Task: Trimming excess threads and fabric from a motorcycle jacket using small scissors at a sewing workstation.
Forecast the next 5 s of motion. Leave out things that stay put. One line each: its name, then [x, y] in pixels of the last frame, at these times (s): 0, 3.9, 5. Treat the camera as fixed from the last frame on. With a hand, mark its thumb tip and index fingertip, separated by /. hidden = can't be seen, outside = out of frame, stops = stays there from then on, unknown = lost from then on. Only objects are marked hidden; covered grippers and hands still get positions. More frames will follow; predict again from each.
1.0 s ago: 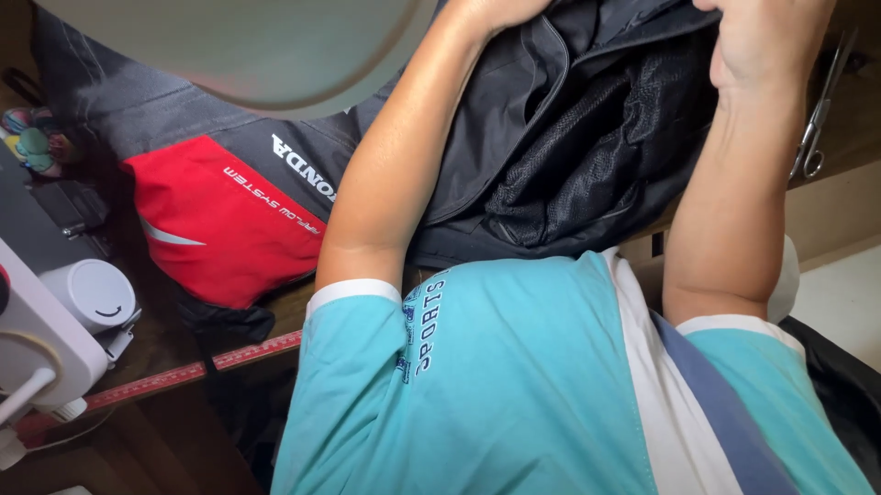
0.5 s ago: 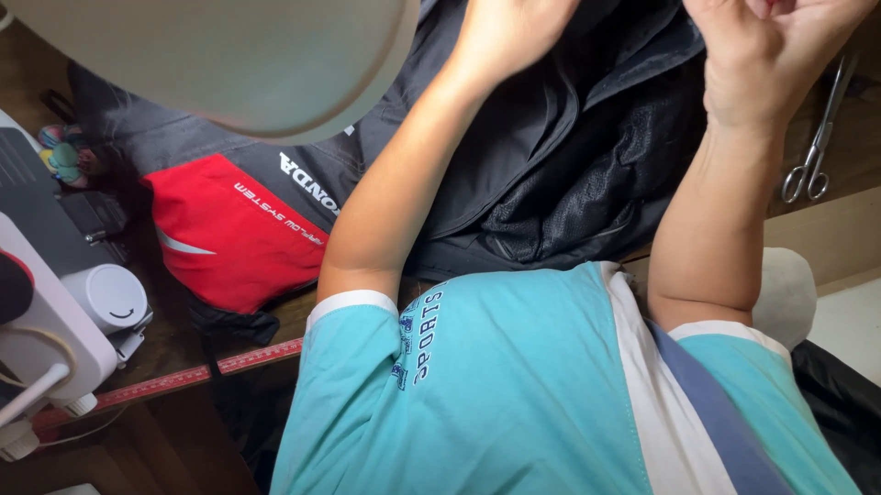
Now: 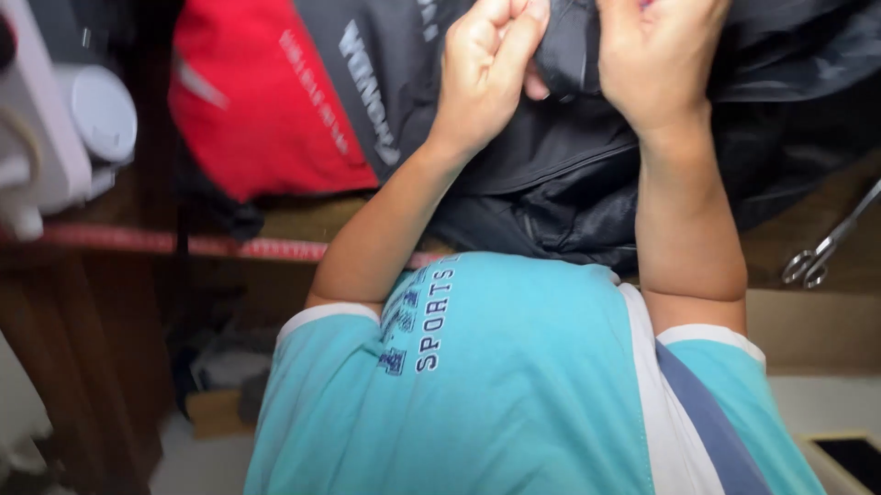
black and red Honda motorcycle jacket: [530, 131] [508, 146] [512, 154]
red seam ripper: [644, 4] [555, 103] [558, 91]
left hand: [537, 10]/[535, 45] [513, 32]/[521, 33] [548, 61]/[548, 61]
right hand: outside/[656, 12] [542, 114]/[552, 108] [558, 93]/[562, 90]

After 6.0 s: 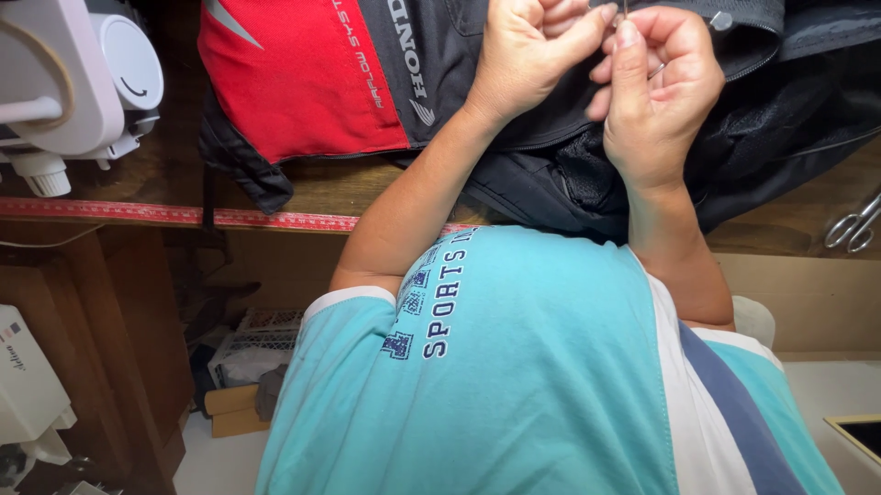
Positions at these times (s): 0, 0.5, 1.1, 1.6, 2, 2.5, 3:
red seam ripper: [625, 25] [683, 15] [614, 40] [657, 50] [659, 22] hidden hidden
left hand: [610, 16]/[567, 31] [614, 30]/[620, 5] [597, 2]/[581, 46] [606, 14]/[624, 6] [605, 19]/[614, 15] [597, 11]/outside [608, 10]/[594, 19]
right hand: [630, 22]/[623, 32] outside/[697, 8] [624, 30]/[632, 48] [683, 8]/[684, 26] outside/[662, 36] unknown

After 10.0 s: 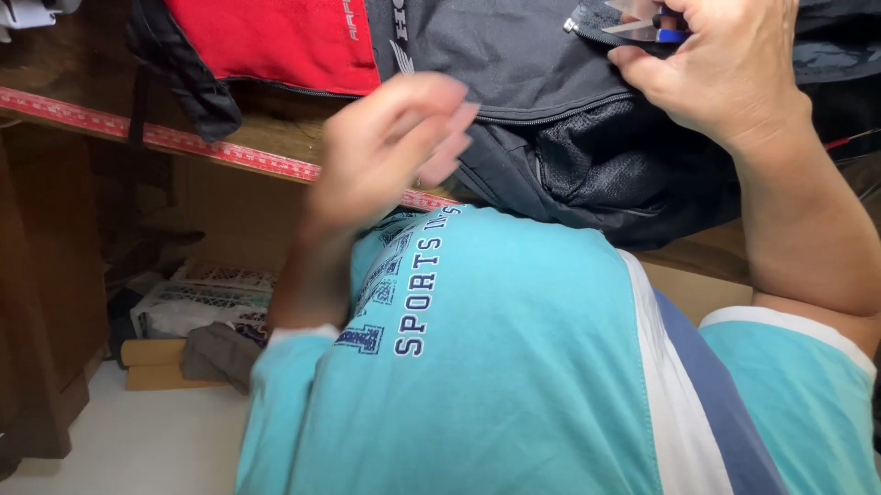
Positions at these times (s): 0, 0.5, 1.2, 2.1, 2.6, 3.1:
black and red Honda motorcycle jacket: [530, 76] [537, 85] [516, 91] [523, 94] [529, 94] [564, 116]
small blue-handled thread snips: [658, 28] [727, 26] [640, 64] [669, 46] [666, 51] outside
left hand: [445, 113]/[448, 83] [607, 11]/[580, 5] outside/[564, 23] [586, 9]/[577, 12] [601, 3]/[601, 3] [737, 111]/[793, 20]
right hand: [620, 48]/[643, 22] outside/[682, 11] [592, 24]/[628, 13] [626, 6]/[641, 34] [633, 25]/[645, 17] [853, 95]/[877, 64]

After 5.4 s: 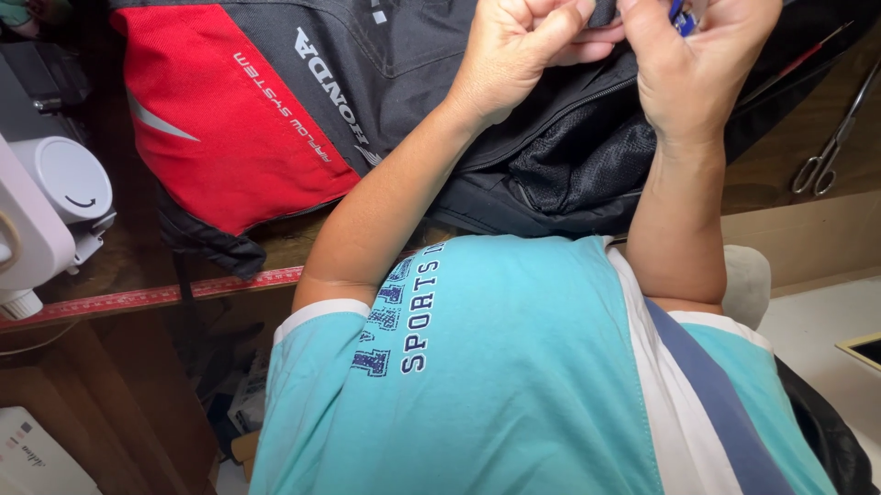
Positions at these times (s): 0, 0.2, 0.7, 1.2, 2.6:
small blue-handled thread snips: [683, 16] [672, 24] [634, 51] [662, 24] [616, 51]
left hand: [584, 8]/[596, 20] [578, 7]/[594, 23] outside/[597, 15] outside/[586, 24] outside/[573, 15]
right hand: outside/[658, 11] outside/[651, 43] [617, 3]/[617, 18] outside/[666, 45] [631, 35]/[618, 44]

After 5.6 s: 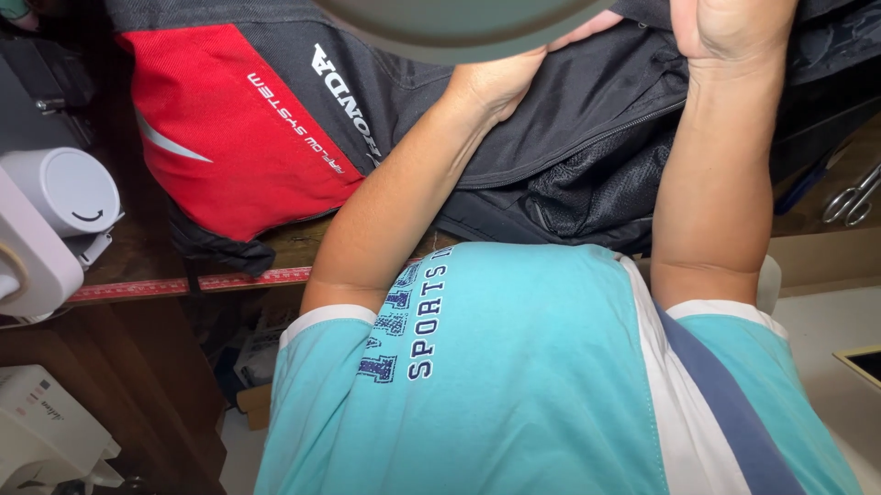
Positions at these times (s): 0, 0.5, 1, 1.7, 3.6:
left hand: outside outside outside outside outside/[593, 32]

